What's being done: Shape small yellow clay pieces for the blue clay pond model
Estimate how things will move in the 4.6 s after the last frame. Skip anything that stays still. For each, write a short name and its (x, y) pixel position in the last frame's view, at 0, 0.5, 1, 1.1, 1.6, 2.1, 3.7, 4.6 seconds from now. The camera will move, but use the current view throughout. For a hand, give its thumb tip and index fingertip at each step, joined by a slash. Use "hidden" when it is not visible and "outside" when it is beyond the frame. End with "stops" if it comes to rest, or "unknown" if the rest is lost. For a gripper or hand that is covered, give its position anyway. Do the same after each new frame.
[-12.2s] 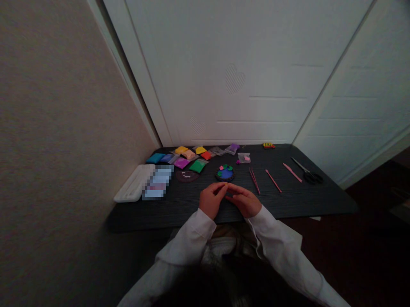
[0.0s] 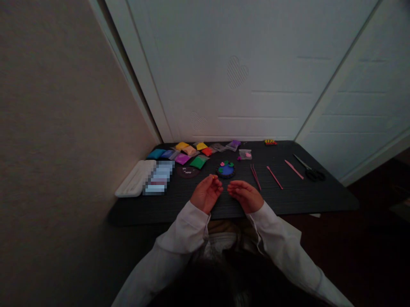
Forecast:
tiny yellow clay ball: (211, 177) (216, 185) (225, 205) (225, 206) hidden hidden hidden hidden
left hand: (210, 176)/(216, 174) (212, 177)/(217, 176) (225, 210)/(226, 199) (227, 212)/(227, 204) (219, 186)/(223, 186) (215, 185)/(218, 185) (208, 184)/(210, 185) (208, 184)/(211, 186)

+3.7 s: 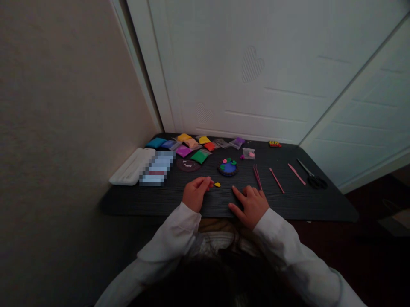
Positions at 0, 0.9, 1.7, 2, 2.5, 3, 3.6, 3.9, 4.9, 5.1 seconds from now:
right hand: (231, 206)/(234, 189) (229, 205)/(233, 188) (225, 212)/(228, 192) (229, 212)/(231, 192) (228, 211)/(230, 192) (226, 212)/(228, 193) (226, 213)/(228, 194) (231, 201)/(233, 188) (229, 191)/(229, 186) (229, 191)/(230, 186)

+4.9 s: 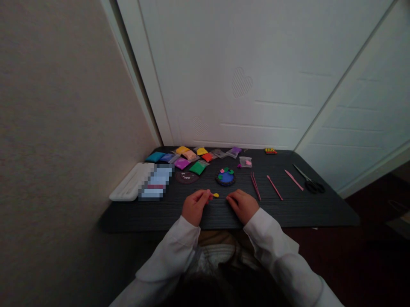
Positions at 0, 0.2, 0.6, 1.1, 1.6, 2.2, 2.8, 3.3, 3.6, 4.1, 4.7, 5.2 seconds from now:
left hand: (209, 193)/(211, 194) (209, 194)/(211, 195) (212, 194)/(211, 190) (220, 197)/(219, 194) (218, 195)/(218, 189) (214, 192)/(216, 192) (216, 194)/(213, 185) (214, 193)/(217, 190) (216, 195)/(218, 194) (213, 192)/(215, 189) stops
right hand: (228, 201)/(228, 196) (228, 201)/(229, 196) (228, 200)/(229, 196) (231, 197)/(231, 192) (232, 196)/(232, 192) (235, 194)/(234, 190) (227, 199)/(227, 194) (221, 202)/(221, 196) (222, 201)/(222, 195) (225, 199)/(225, 195) (221, 202)/(221, 195) (221, 201)/(220, 196)

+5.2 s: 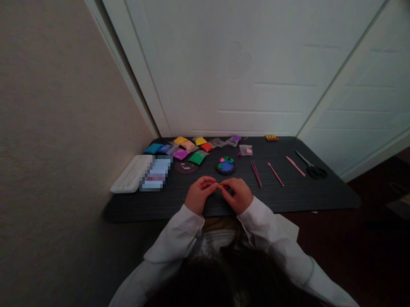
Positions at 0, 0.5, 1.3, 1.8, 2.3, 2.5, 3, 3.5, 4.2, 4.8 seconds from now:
yellow clay lump: (219, 185) (216, 182) (204, 179) (205, 179) (204, 178) (204, 178) (204, 178) hidden hidden hidden
left hand: (213, 182)/(215, 180) (211, 181)/(214, 178) (197, 176)/(199, 173) (198, 176)/(200, 173) unknown
right hand: (221, 189)/(220, 184) (239, 178)/(235, 174) (241, 175)/(237, 174) (240, 176)/(236, 174) (238, 176)/(235, 173) (242, 175)/(238, 171) (241, 175)/(237, 173) (243, 176)/(239, 173) (242, 177)/(238, 173) (240, 177)/(236, 174)

